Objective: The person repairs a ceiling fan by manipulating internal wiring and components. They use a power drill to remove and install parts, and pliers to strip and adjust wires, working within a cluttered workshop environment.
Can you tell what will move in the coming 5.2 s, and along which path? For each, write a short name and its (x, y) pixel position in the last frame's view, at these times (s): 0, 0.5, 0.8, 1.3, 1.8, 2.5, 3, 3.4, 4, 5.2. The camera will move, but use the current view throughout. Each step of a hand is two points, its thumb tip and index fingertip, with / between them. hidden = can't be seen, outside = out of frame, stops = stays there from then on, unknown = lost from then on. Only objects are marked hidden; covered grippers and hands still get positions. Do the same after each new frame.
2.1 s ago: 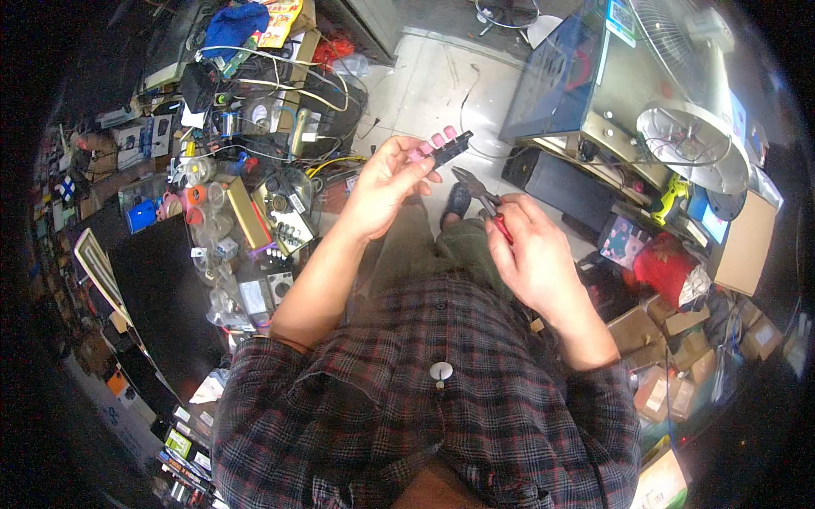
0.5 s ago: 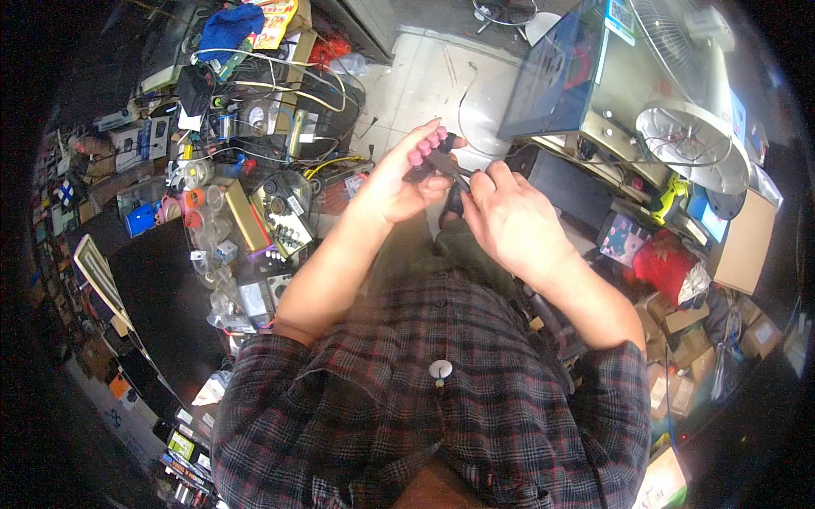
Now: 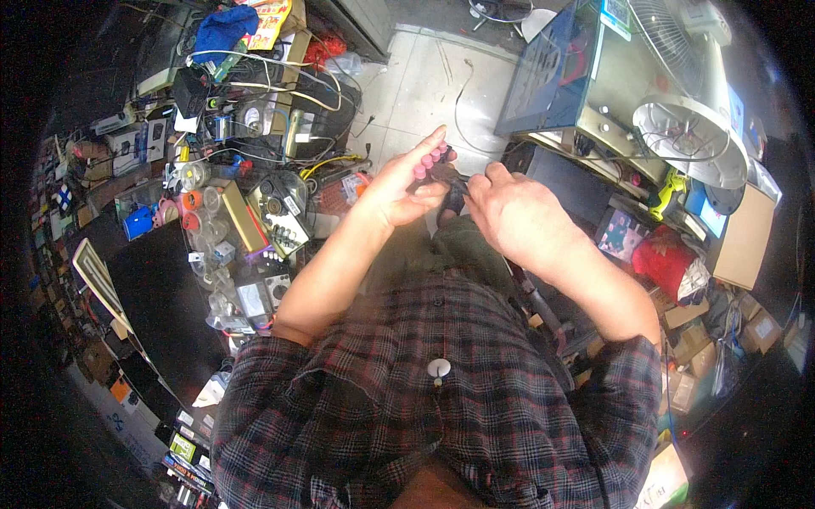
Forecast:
black switch assembly with pink buttons: (430, 165) (429, 167) (430, 169) (421, 140) (425, 140) (427, 144) (424, 155) (423, 148) (438, 159) (417, 154)
red-handled pliers: (466, 187) (463, 190) (466, 191) (478, 186) (475, 172) (468, 172) (462, 179) (455, 174) (470, 172) (505, 171)
small pink push button: (436, 154) (432, 156) (434, 159) (432, 128) (438, 130) (437, 135) hidden hidden hidden hidden
left hand: (436, 129)/(441, 149) (431, 130)/(442, 153) (433, 134)/(442, 155) (403, 127)/(409, 126) (423, 138)/(416, 120) (432, 151)/(418, 128) (432, 150)/(430, 137) (427, 146)/(421, 146) (432, 155)/(426, 157) (406, 136)/(424, 139)
right hand: (484, 204)/(488, 194) (468, 206)/(482, 200) (476, 207)/(486, 201) (479, 206)/(491, 201) (475, 186)/(489, 189) (468, 185)/(482, 188) (463, 195)/(477, 189) (457, 193)/(472, 188) (483, 189)/(487, 179) (503, 192)/(517, 191)

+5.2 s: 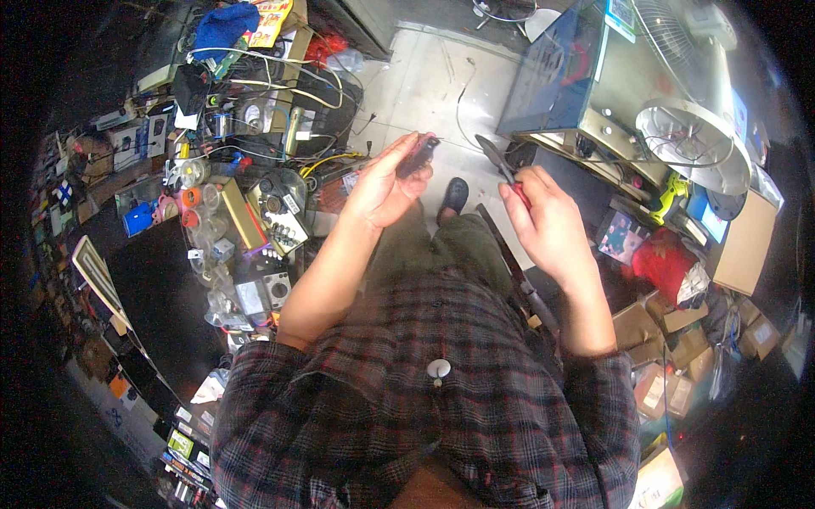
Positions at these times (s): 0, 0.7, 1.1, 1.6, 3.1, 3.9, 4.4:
black switch assembly with pink buttons: (418, 154) (410, 163) (413, 170) (410, 188) (512, 204) (566, 230) (535, 175)
red-handled pliers: (507, 173) (452, 200) (448, 204) (457, 213) (554, 200) (593, 241) (572, 185)
small pink push button: hidden hidden hidden hidden (511, 120) (615, 71) (621, 87)
left hand: (407, 136)/(426, 138) (402, 141)/(416, 150) (404, 145)/(424, 159) (408, 157)/(424, 177) (505, 123)/(504, 119) (609, 79)/(601, 63) (527, 173)/(533, 169)
right hand: (504, 195)/(518, 194) (454, 217)/(453, 231) (446, 221)/(459, 231) (462, 233)/(478, 237) (538, 211)/(529, 201) (578, 241)/(575, 232) (556, 189)/(548, 179)

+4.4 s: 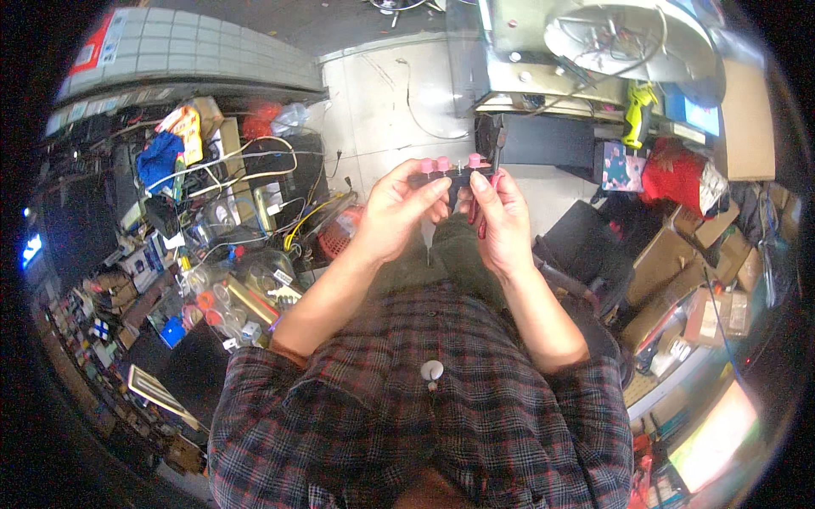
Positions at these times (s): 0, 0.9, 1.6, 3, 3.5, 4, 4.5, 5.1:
black switch assembly with pink buttons: (450, 174) (364, 180) (367, 190) (382, 195) (373, 202) (381, 202) (380, 183) (380, 169)
red-handled pliers: (497, 163) (422, 200) (417, 198) (424, 205) (419, 207) (422, 207) (440, 192) (426, 209)
left hand: (435, 179)/(445, 169) (348, 176)/(397, 157) (363, 179)/(371, 194) (372, 184)/(391, 185) (364, 162)/(406, 179) (381, 166)/(401, 190) (365, 167)/(387, 164) (388, 182)/(380, 160)
right hand: (477, 177)/(470, 168) (421, 223)/(427, 208) (433, 217)/(440, 208) (436, 220)/(448, 212) (427, 222)/(440, 210) (444, 220)/(447, 210) (438, 212)/(453, 203) (423, 224)/(438, 227)

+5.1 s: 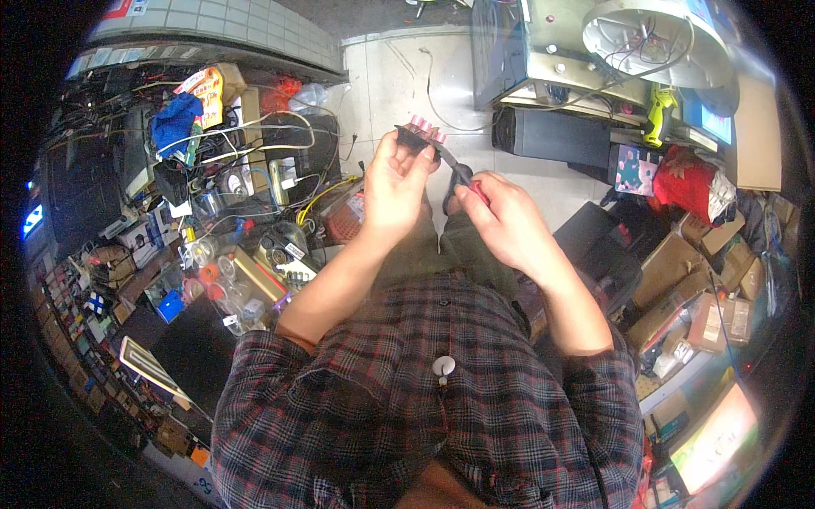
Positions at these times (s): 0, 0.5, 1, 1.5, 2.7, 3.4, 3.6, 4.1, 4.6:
black switch assembly with pink buttons: (420, 137) (420, 140) (423, 147) (421, 150) (418, 162) (424, 154) (418, 158) (418, 163) (424, 181)
red-handled pliers: (466, 179) (458, 175) (456, 175) (456, 179) (459, 187) (493, 183) (483, 185) (474, 188) (468, 196)
left hand: (428, 150)/(420, 129) (430, 157)/(421, 135) (430, 161)/(424, 135) (423, 163)/(420, 133) (420, 171)/(424, 146) (405, 151)/(442, 137) (408, 159)/(452, 144) (409, 165)/(453, 150) (412, 148)/(454, 153)
right hand: (463, 194)/(475, 200) (455, 191)/(467, 201) (454, 192)/(466, 200) (454, 196)/(469, 193) (463, 207)/(475, 197) (494, 201)/(502, 196) (483, 205)/(497, 201) (475, 207)/(490, 203) (470, 213)/(487, 206)

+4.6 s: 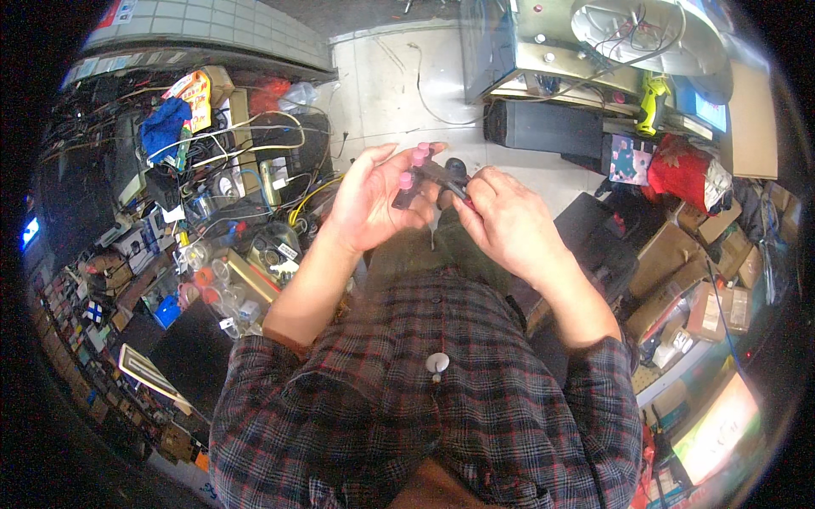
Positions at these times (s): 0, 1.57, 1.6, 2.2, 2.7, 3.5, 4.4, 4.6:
black switch assembly with pink buttons: (413, 176) (407, 176) (406, 176) (416, 140) (413, 145) (414, 154) stops
left hand: (399, 143)/(442, 147) (409, 141)/(433, 160) (404, 139)/(430, 156) (413, 145)/(413, 133) (421, 157)/(417, 143) (417, 165)/(413, 148) stops
right hand: (460, 207)/(477, 199) (467, 202)/(477, 196) (468, 201)/(478, 194) (463, 194)/(475, 197) (452, 190)/(466, 194) stops

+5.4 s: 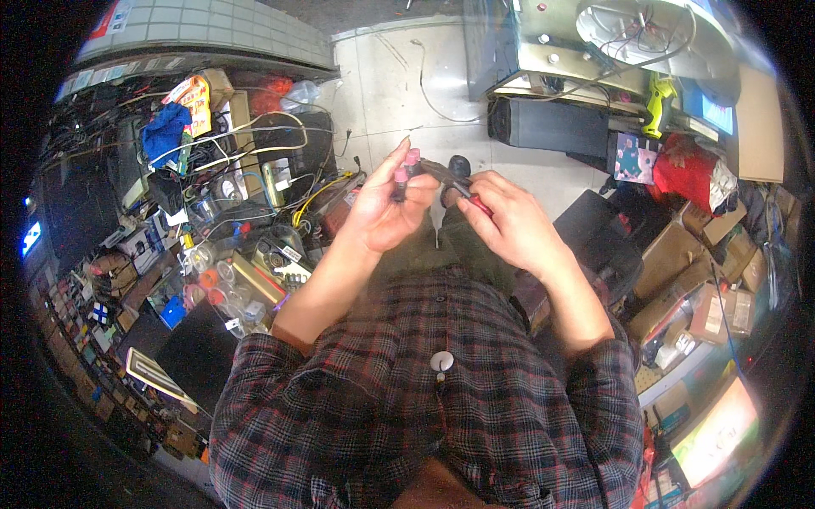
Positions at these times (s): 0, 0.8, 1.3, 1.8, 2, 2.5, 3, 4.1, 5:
black switch assembly with pink buttons: (406, 173) (415, 180) (417, 183) (422, 186) (419, 184) (423, 168) (488, 50) outside outside
red-handled pliers: (462, 190) (461, 196) (465, 188) (470, 192) (467, 190) (488, 187) (535, 196) (526, 79) outside
left hand: (398, 142)/(411, 154) (408, 146)/(438, 167) (415, 149)/(428, 165) (423, 153)/(434, 171) (421, 154)/(427, 170) (436, 132)/(431, 154) (506, 25)/(497, 37) outside outside
right hand: (464, 208)/(479, 203) (460, 207)/(476, 204) (471, 200)/(485, 193) (476, 203)/(489, 198) (476, 204)/(488, 197) (498, 210)/(511, 201) (536, 212)/(546, 212) (517, 94)/(532, 97) outside

